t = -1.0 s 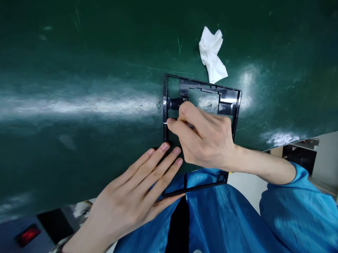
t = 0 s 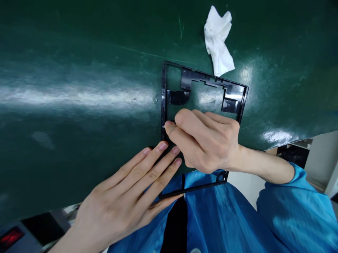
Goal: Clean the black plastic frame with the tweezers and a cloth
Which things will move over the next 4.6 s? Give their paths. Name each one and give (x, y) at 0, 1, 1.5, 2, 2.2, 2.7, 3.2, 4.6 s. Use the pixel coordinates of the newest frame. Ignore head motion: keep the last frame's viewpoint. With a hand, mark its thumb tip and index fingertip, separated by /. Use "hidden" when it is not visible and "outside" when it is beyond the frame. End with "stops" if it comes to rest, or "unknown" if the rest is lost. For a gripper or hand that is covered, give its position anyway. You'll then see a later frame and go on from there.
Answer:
black plastic frame: (201, 130) (204, 131) (204, 131) (204, 131) (204, 139) (202, 137) stops
pink metal tweezers: (171, 127) (169, 145) (168, 151) (179, 96) (178, 101) (178, 98) stops
left hand: (180, 191)/(181, 164) (162, 186)/(159, 162) unknown
right hand: (176, 125)/(178, 135) (179, 142)/(171, 143) (178, 147)/(166, 150) (198, 93)/(185, 99) (189, 98)/(182, 106) (189, 95)/(184, 110) (193, 95)/(187, 107) (190, 91)/(180, 101)

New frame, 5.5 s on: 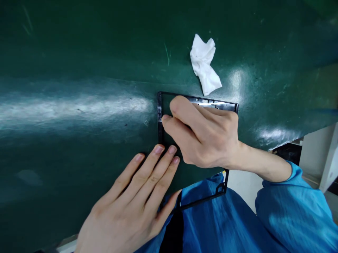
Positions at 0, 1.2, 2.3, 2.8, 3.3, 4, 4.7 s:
pink metal tweezers: (168, 121) (170, 122) (169, 132) (169, 139) (168, 135) stops
right hand: (178, 114)/(177, 126) (179, 116)/(176, 126) (175, 127)/(176, 136) (174, 135)/(178, 146) (175, 130)/(175, 138) (173, 133)/(179, 143) (171, 134)/(176, 142)

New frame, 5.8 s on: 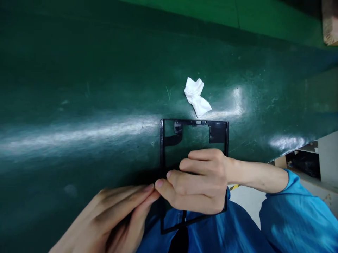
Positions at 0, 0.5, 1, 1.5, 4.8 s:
black plastic frame: (194, 172) (194, 172) (183, 175) (173, 178) (189, 156)
pink metal tweezers: hidden (147, 198) (166, 164) (183, 135) (145, 152)
right hand: (161, 182)/(170, 184) (152, 201)/(151, 194) (203, 158)/(163, 148) (186, 132)/(181, 134) (148, 150)/(151, 154)

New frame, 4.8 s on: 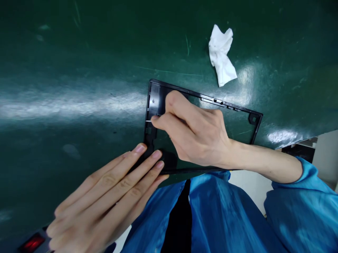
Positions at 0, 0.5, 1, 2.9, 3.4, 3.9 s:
pink metal tweezers: (157, 120) (171, 97) (195, 89) (163, 86) (152, 77) (117, 75)
left hand: (150, 179)/(165, 169) (145, 182)/(162, 161) (154, 173)/(165, 163) (149, 177)/(168, 168) unknown
right hand: (162, 116)/(161, 125) (166, 94)/(150, 98) (144, 93)/(128, 96) (138, 98)/(138, 113) (144, 105)/(139, 116) (130, 98)/(134, 112)

